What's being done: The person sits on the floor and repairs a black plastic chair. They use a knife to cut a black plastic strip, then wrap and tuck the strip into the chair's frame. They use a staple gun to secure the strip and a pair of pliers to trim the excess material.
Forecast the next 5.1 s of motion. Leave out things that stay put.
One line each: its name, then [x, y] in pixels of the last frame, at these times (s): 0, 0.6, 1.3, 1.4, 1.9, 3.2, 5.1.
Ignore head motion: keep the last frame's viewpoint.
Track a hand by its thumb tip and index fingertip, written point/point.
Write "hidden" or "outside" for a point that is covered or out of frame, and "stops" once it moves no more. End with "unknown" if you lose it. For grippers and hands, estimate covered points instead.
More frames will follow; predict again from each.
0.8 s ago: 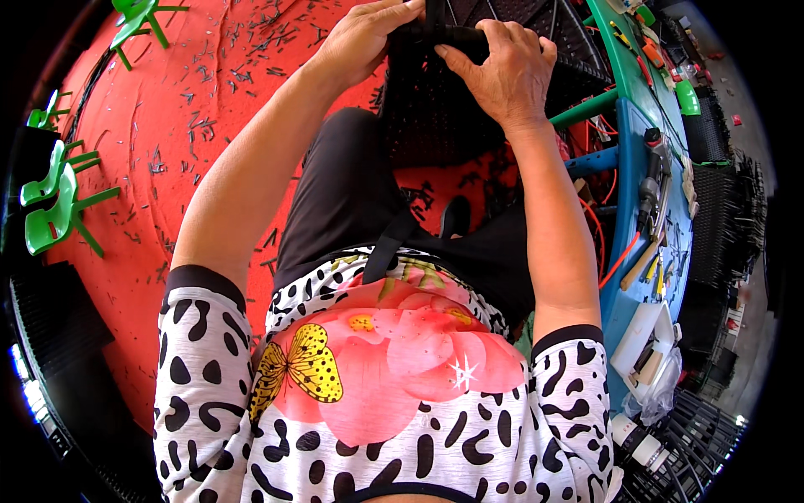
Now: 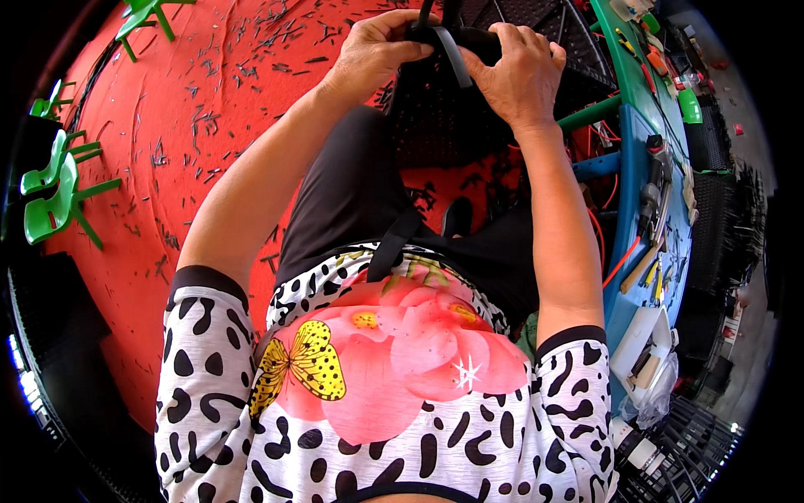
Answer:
black woven rattan chair frame: [467, 101] [470, 99] [469, 99] [468, 98] [465, 97] [459, 103] [439, 86]
left hand: [424, 48]/[435, 23] [449, 22]/[450, 30] [448, 18]/[449, 25] [446, 18]/[448, 26] [444, 14]/[444, 28] [418, 62]/[445, 27] unknown
right hand: [454, 50]/[496, 28] [453, 51]/[494, 28] [453, 51]/[494, 29] [452, 51]/[494, 30] [442, 51]/[494, 34] [439, 32]/[495, 34] [547, 38]/[568, 37]

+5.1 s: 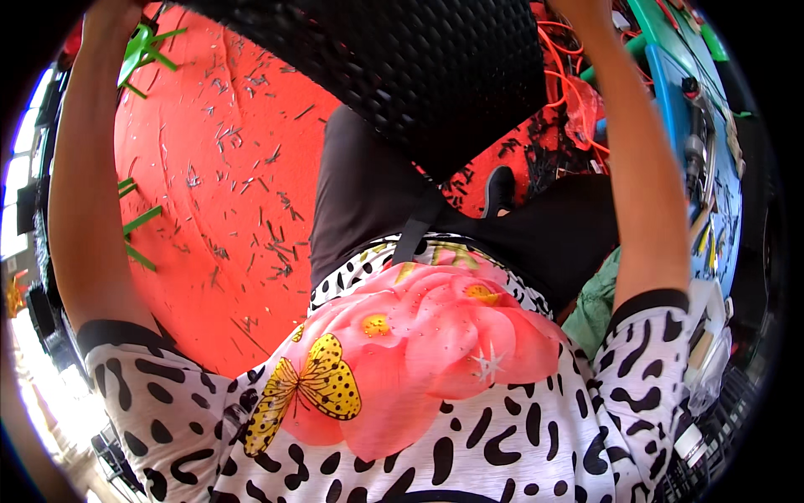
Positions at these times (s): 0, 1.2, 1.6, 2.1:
black woven rattan chair frame: [421, 63] [414, 56] [453, 64] [468, 73]
right hand: outside [633, 98]/[618, 100] [657, 147]/[654, 147] [657, 148]/[654, 153]

